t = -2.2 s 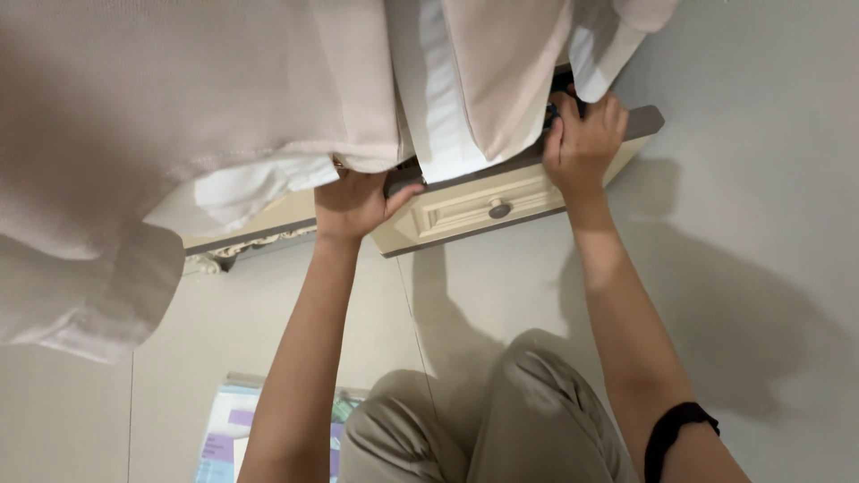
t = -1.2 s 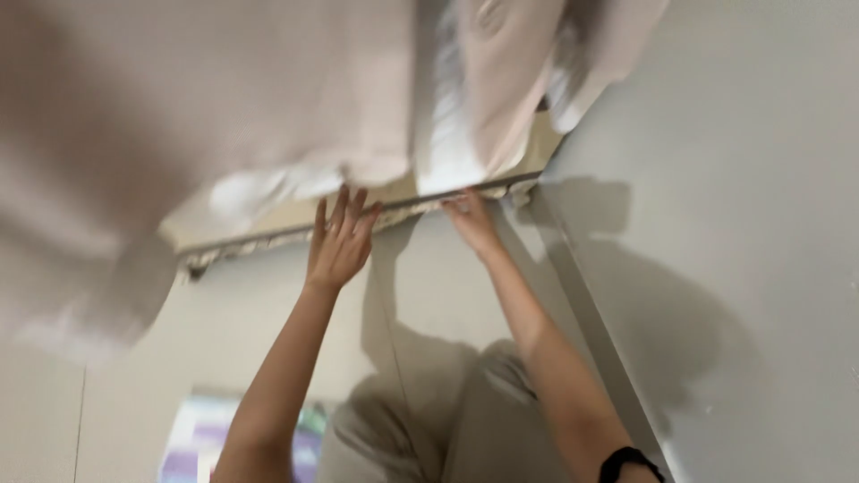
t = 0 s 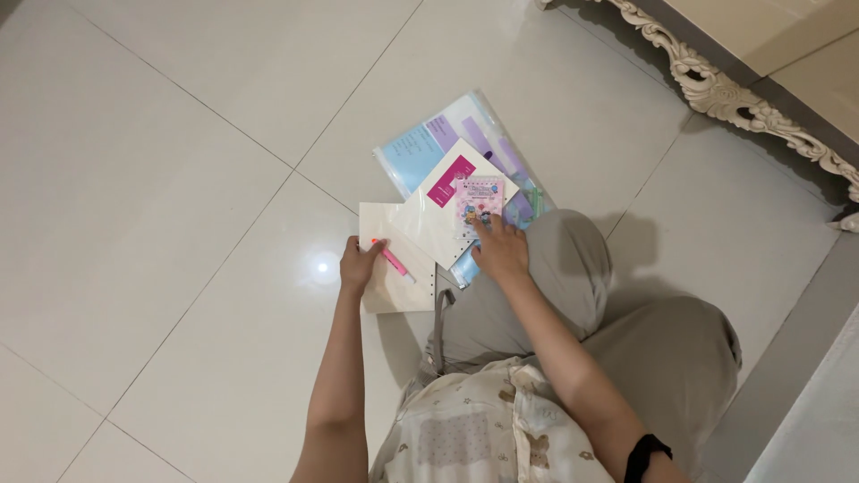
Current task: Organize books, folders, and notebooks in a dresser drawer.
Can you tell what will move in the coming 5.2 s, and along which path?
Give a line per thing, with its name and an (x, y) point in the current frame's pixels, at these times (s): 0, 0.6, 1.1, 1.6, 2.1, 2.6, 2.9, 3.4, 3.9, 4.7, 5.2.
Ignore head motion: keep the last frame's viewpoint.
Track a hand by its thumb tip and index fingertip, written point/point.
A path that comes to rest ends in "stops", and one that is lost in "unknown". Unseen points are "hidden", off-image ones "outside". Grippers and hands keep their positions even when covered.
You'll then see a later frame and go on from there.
cream dresser drawer: (825, 74) (825, 74) (825, 74) (825, 74) (825, 74) (825, 74) (825, 74) outside (842, 173) (804, 250) (804, 250)
loose-leaf paper pack with magenta label: (446, 201) (446, 201) (446, 201) (407, 255) (359, 135) (545, 143) (688, 148) (760, 108) outside outside outside
plain cream loose-leaf paper pack: (397, 260) (373, 247) (473, 215) (512, 228) (525, 237) (837, 98) stops
pink pen: (393, 260) (357, 238) (440, 206) (446, 222) (453, 207) (448, 250) hidden hidden hidden hidden hidden
small pink spiral notebook: (479, 205) (485, 209) (491, 212) (501, 216) hidden hidden hidden hidden hidden hidden hidden
left hand: (385, 241)/(369, 244) (337, 218)/(327, 222) (431, 187)/(417, 182) (400, 219)/(384, 204) (297, 137)/(290, 131) (443, 161)/(447, 156) (548, 149)/(557, 146) (591, 127)/(597, 120) (622, 118)/(632, 108) (684, 98)/(692, 85) (698, 44)/(708, 34)
right hand: (476, 251)/(475, 220) (472, 252)/(477, 217) (485, 220)/(480, 212) (458, 261)/(464, 230) (457, 256)/(463, 224) (548, 201)/(557, 182) (821, 143)/outside (818, 140)/(840, 126) (756, 200)/(778, 194) (843, 283)/(837, 278) outside

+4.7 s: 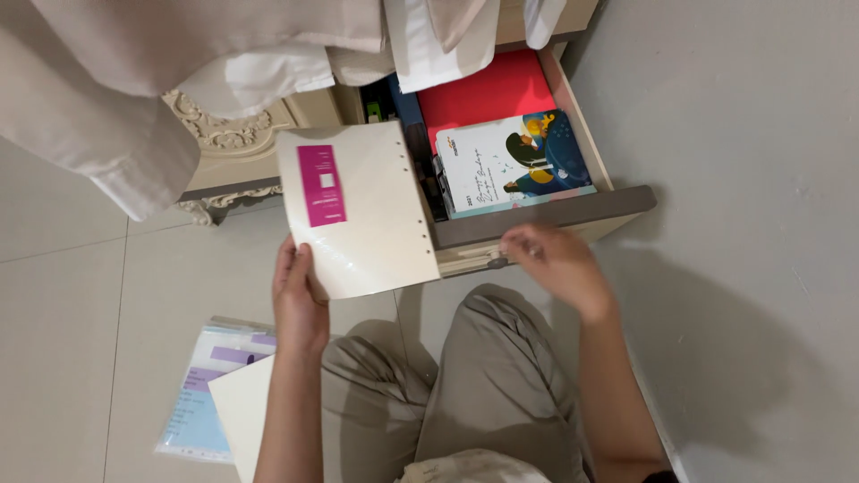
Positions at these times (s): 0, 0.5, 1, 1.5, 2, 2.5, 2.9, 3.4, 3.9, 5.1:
cream dresser drawer: (499, 235) (499, 235) (499, 235) (499, 235) (499, 235) (499, 235) (499, 235) (499, 235) (499, 235) (517, 215)
loose-leaf paper pack with magenta label: (357, 211) (339, 187) (339, 180) (314, 184) (343, 187) (371, 191) (374, 185) (377, 185) (374, 179) (522, 137)
white and dark blue illustrated planner: (513, 161) (508, 164) (503, 169) (517, 173) (531, 186) (517, 152) (508, 146) (501, 156) (508, 159) hidden
left hand: (302, 247)/(308, 229) (279, 215)/(288, 199) (280, 208)/(290, 194) (256, 209)/(267, 196) (288, 212)/(299, 200) (317, 209)/(327, 199) (326, 211)/(333, 202) (330, 216)/(332, 206) (328, 207)/(328, 184) (509, 250)/(507, 185)
right hand: (504, 248)/(507, 241) (455, 143)/(479, 123) (457, 124)/(485, 140) (468, 134)/(476, 137) (482, 179)/(489, 156) (515, 171)/(493, 152) (511, 175)/(479, 148) (479, 201)/(464, 162) (471, 168)/(471, 145) (592, 163)/(580, 175)

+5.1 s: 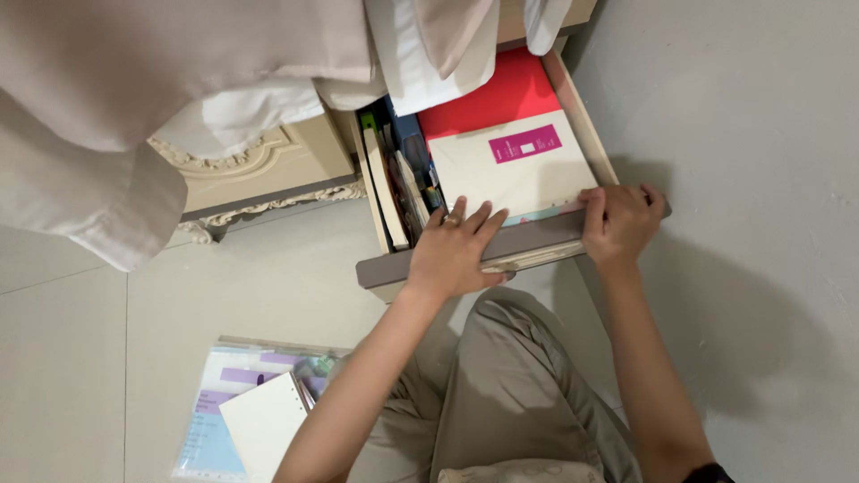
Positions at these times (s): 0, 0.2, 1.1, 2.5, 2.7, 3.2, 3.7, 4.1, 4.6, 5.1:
cream dresser drawer: (513, 246) (514, 243) (500, 100) hidden hidden hidden hidden hidden hidden hidden
left hand: (504, 284)/(502, 213) (510, 271)/(511, 211) (452, 142)/(432, 96) outside outside outside outside outside outside outside
right hand: (594, 191)/(581, 202) (599, 193)/(580, 200) (466, 105)/(521, 89) outside outside (339, 468)/(311, 469) outside (321, 443)/(295, 449) outside outside

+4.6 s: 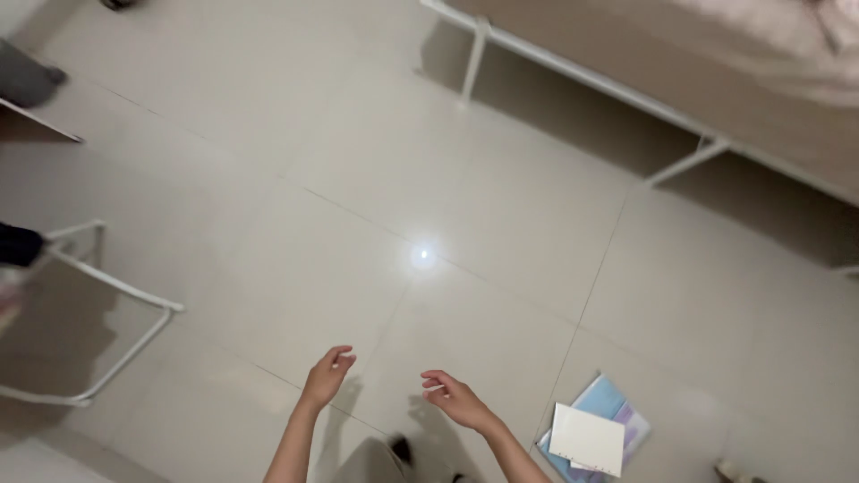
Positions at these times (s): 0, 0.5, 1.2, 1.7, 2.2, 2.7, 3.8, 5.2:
white backpack with brown straps: hidden (158, 249) (158, 249) (158, 249) (358, 298) (338, 288) hidden outside
left hand: (355, 349)/(350, 341) (293, 393)/(302, 384) (264, 351)/(275, 343) (303, 302)/(311, 299) (387, 321)/(379, 290) (361, 387)/(362, 382) outside (710, 350)/(721, 352)
right hand: (431, 382)/(429, 367) (442, 339)/(433, 321) (410, 302)/(404, 293) (431, 362)/(428, 350) (457, 375)/(458, 364) (440, 391)/(444, 384) outside outside

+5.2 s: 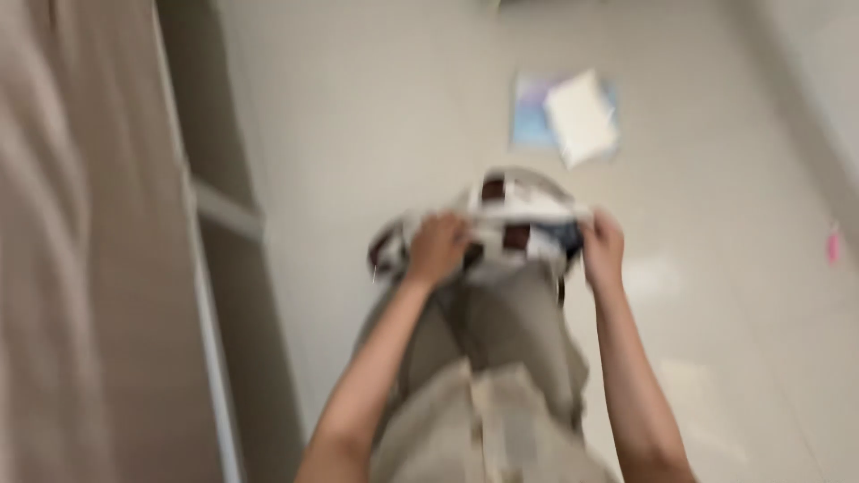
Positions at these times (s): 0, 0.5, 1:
white backpack with brown straps: (490, 235) (545, 4) outside
left hand: (468, 237)/(466, 228) (436, 231)/(443, 224) (437, 197)/(434, 194)
right hand: (580, 222)/(578, 225) (517, 259)/(519, 257) (517, 207)/(515, 210)

